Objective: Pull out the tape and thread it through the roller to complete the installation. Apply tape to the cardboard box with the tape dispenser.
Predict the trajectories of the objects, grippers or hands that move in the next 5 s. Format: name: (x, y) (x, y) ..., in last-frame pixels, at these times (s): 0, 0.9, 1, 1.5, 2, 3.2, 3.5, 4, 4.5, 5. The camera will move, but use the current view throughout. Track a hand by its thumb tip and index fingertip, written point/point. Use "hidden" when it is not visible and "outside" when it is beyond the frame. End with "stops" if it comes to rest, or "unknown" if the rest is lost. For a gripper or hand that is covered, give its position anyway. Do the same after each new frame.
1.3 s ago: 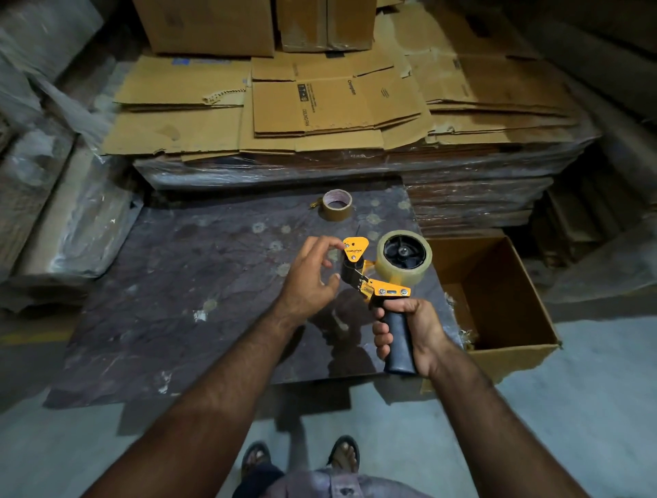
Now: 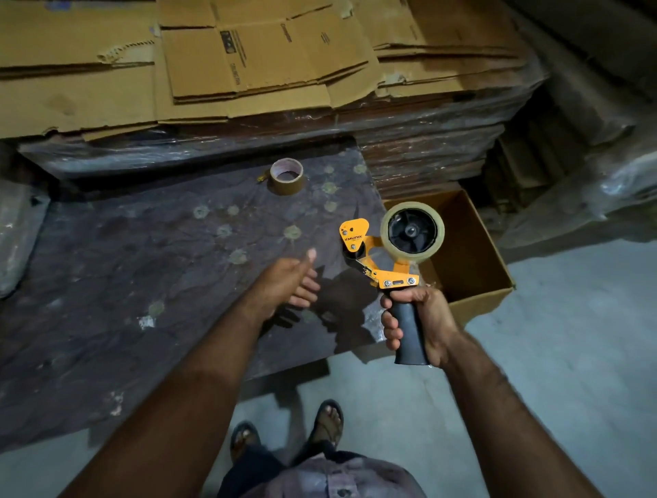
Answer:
left hand: (315, 254)/(314, 283) (313, 253)/(312, 275) (320, 258)/(315, 276) (335, 289)/(343, 294) (335, 295)/(353, 289) (382, 276)/(383, 274) (385, 277)/(384, 274) (367, 292)/(392, 282) (399, 303)/(393, 275) (398, 312)/(394, 273)
right hand: (389, 300)/(386, 307) (381, 321)/(379, 329) (380, 322)/(378, 330) (395, 330)/(394, 341) (392, 338)/(398, 352) (408, 372)/(422, 384) (408, 374)/(422, 383) (413, 374)/(425, 382) (424, 405)/(441, 419) (424, 404)/(430, 416)

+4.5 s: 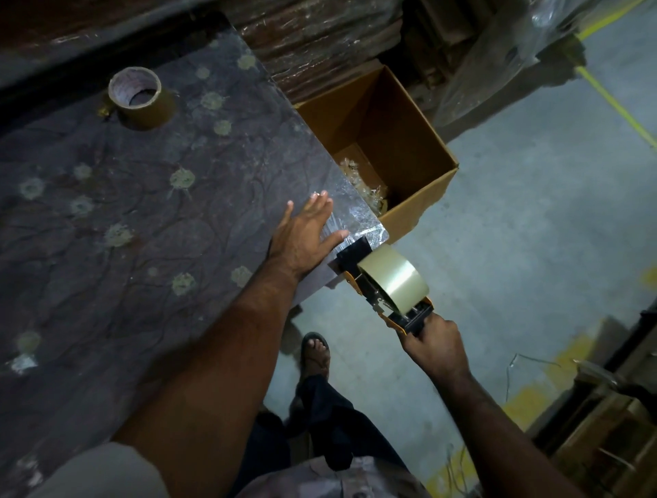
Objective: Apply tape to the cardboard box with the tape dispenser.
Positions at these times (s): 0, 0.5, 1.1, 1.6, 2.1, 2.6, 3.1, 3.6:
left hand: (344, 227)/(328, 195) (346, 238)/(329, 192) (330, 239)/(333, 204) (236, 254)/(247, 219) (27, 348)/(19, 315) outside (53, 200)/(51, 182) (119, 248)/(116, 240)
right hand: (398, 326)/(417, 335) (397, 328)/(407, 338) (402, 346)/(410, 356) (335, 308)/(358, 341) (100, 375)/(148, 405) (74, 389)/(106, 397) (196, 220)/(208, 230) (251, 199)/(274, 179)

